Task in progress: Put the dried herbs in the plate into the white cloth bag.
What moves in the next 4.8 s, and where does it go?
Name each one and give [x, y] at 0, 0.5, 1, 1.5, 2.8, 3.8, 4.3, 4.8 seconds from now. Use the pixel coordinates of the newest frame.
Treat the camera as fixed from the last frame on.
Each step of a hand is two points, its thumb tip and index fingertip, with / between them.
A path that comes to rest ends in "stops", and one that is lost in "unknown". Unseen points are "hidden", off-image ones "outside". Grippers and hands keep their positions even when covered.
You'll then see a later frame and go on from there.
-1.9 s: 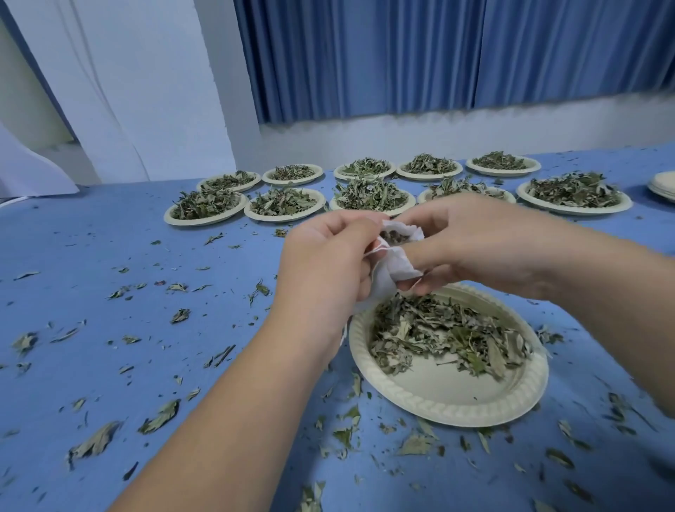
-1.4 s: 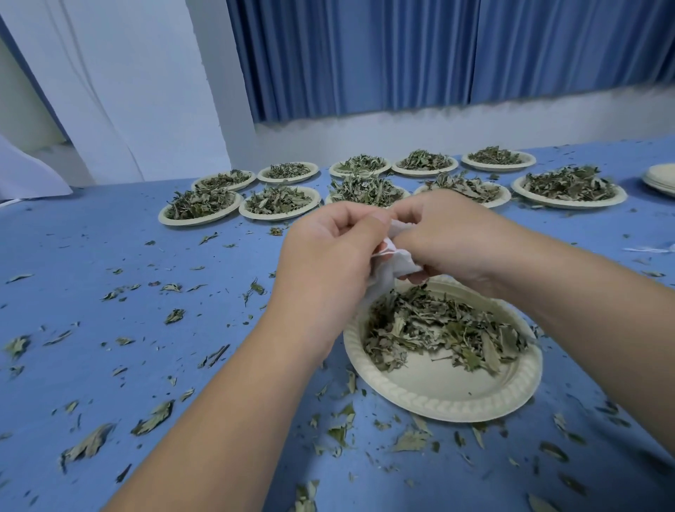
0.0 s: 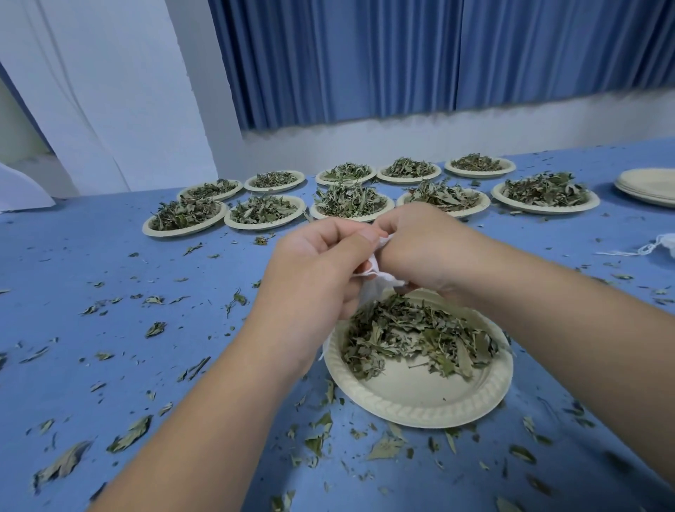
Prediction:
white cloth drawstring bag: [378, 281] [353, 261] [344, 255] [349, 263] [363, 282] [363, 290] [353, 288] [361, 286]
handful of dried herbs: [456, 343] [456, 343] [456, 343] [430, 350] [446, 278] [387, 268] [384, 266] [396, 266]
left hand: [373, 239]/[385, 248] [331, 214]/[345, 229] [326, 215]/[338, 229] [330, 225]/[343, 241] [354, 245]/[366, 259] [363, 250]/[381, 256] [354, 245]/[368, 252] [359, 246]/[374, 255]
right hand: [371, 264]/[365, 265] [423, 278]/[423, 267] [413, 368]/[414, 312] [413, 364]/[411, 343] [430, 277]/[425, 266] [368, 277]/[364, 267] [355, 282]/[348, 252] [370, 268]/[363, 264]

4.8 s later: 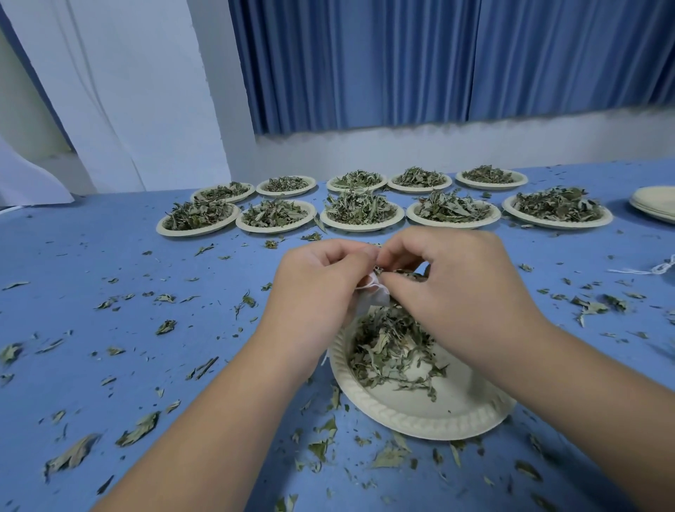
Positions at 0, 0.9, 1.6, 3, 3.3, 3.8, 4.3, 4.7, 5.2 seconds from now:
white cloth drawstring bag: [370, 293] [362, 281] [367, 283] [372, 285] [377, 290] [374, 291] [373, 293] [378, 295] [385, 296]
handful of dried herbs: [406, 276] [382, 269] [380, 263] [403, 267] [412, 266] [401, 264] [394, 270] stops
left hand: [370, 254]/[385, 264] [354, 242]/[369, 247] [360, 246]/[373, 253] [365, 246]/[379, 251] [374, 250]/[393, 259] [371, 250]/[386, 256] [369, 248]/[382, 256] [376, 251]/[393, 260] [381, 254]/[396, 261]
right hand: [380, 276]/[374, 272] [394, 243]/[388, 228] [380, 270]/[385, 252] [384, 274]/[380, 262] [386, 270]/[381, 269] [376, 282]/[379, 257] [390, 288]/[377, 269] [383, 279]/[391, 272] [384, 279]/[394, 274]

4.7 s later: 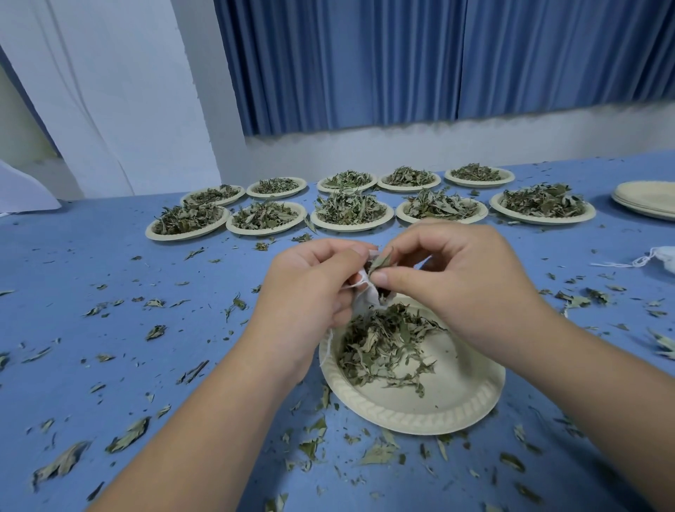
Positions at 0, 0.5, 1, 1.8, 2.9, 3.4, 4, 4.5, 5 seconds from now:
white cloth drawstring bag: [365, 295] [371, 296] [383, 297] [358, 281] [347, 268] [334, 274] [299, 245] [315, 252] [332, 264]
handful of dried herbs: hidden hidden hidden [379, 342] [379, 342] [379, 342] [377, 351] [391, 355] [385, 358]
left hand: [362, 251]/[378, 260] [367, 254]/[381, 261] [377, 260]/[394, 270] [345, 240]/[362, 241] [331, 235]/[351, 238] [317, 231]/[332, 237] [270, 204]/[284, 214] [291, 217]/[305, 226] [310, 227]/[322, 237]
right hand: [368, 278]/[376, 272] [370, 278]/[379, 273] [375, 291]/[366, 277] [376, 293]/[386, 270] [343, 266]/[337, 259] [346, 237]/[368, 260] [348, 368]/[343, 333] [365, 383]/[340, 364] [347, 369]/[357, 343]

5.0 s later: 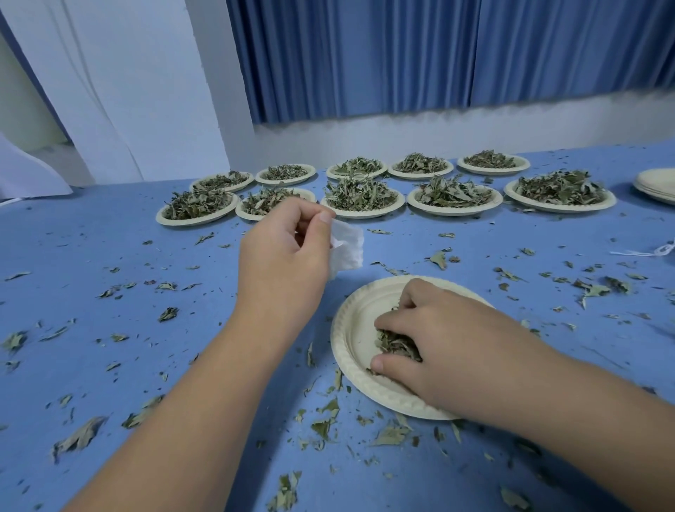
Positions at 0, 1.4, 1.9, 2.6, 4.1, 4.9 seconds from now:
white cloth drawstring bag: [345, 247] [368, 279] [375, 283] [389, 291] [386, 282] [368, 256]
handful of dried herbs: [398, 342] [413, 323] [419, 288] [425, 273] [421, 262] [388, 242]
left hand: [323, 209]/[336, 219] [352, 244]/[363, 266] [366, 248]/[379, 266] [388, 250]/[405, 268] [385, 244]/[405, 257] [355, 227]/[372, 229]
right hand: [360, 352]/[369, 327] [392, 318]/[377, 315] [397, 278]/[396, 273] [392, 276]/[389, 268] [389, 271]/[394, 264] [387, 290]/[401, 195]

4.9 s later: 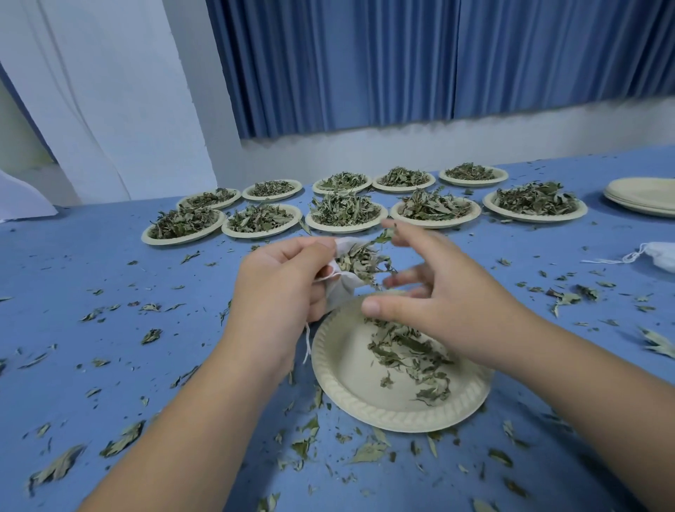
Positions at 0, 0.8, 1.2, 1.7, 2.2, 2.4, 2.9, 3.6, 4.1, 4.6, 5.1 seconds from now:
white cloth drawstring bag: [344, 274] [362, 290] [353, 283] [364, 288] [367, 289] [364, 289] [372, 284] [353, 270] [360, 271] [344, 270] [353, 273]
handful of dried herbs: [363, 261] [377, 271] hidden hidden hidden hidden hidden [357, 258] [362, 259] [343, 256] hidden
left hand: [331, 246]/[347, 248] [357, 260]/[372, 265] [355, 256]/[372, 263] [362, 260]/[377, 264] [364, 261]/[381, 265] [361, 259]/[375, 266] [365, 262]/[384, 270] [336, 243]/[355, 247] [345, 249]/[366, 252] [328, 243]/[348, 249] [344, 244]/[363, 252]
right hand: [359, 309]/[374, 214] [371, 280]/[366, 264] [365, 280]/[352, 267] [365, 284]/[374, 273] [367, 279]/[389, 260] [367, 290]/[376, 271] [359, 288]/[364, 274] [357, 281]/[336, 257] [353, 283]/[351, 267] [340, 279]/[330, 265] [345, 281]/[333, 267]

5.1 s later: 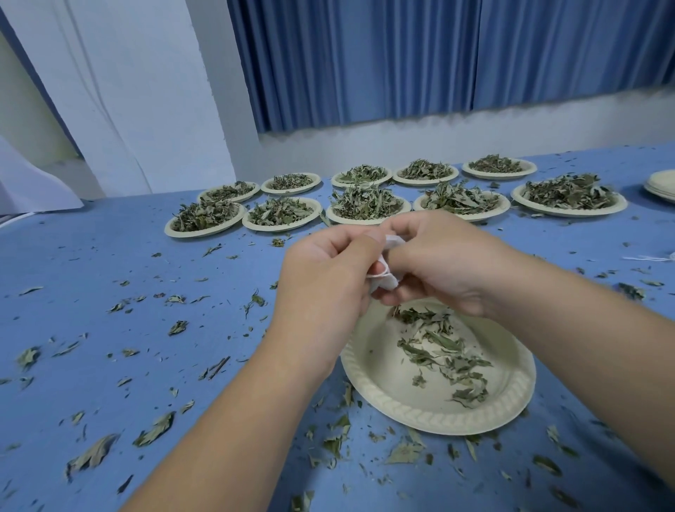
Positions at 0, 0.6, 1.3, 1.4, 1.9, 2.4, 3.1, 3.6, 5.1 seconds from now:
white cloth drawstring bag: [386, 267] [379, 266] [374, 265] [369, 265] [359, 263] [338, 248] [352, 261] [354, 262] [386, 285]
clump of dried herb leaves: [442, 350] [442, 350] [442, 350] [437, 338] [446, 357] [455, 361] [422, 374] [426, 376] [433, 291]
left hand: [378, 237]/[399, 246] [364, 230]/[392, 246] [351, 224]/[367, 242] [343, 220]/[361, 238] [330, 218]/[349, 234] [309, 207]/[328, 218] [328, 218]/[345, 229] [329, 219]/[348, 230] [377, 244]/[391, 263]
right hand: [375, 276]/[363, 261] [376, 268]/[364, 256] [417, 322]/[402, 295] [405, 347]/[387, 296] [395, 352]/[396, 334] [463, 367]/[407, 320] [425, 375]/[369, 353] [417, 397]/[368, 342] [416, 302]/[415, 291]

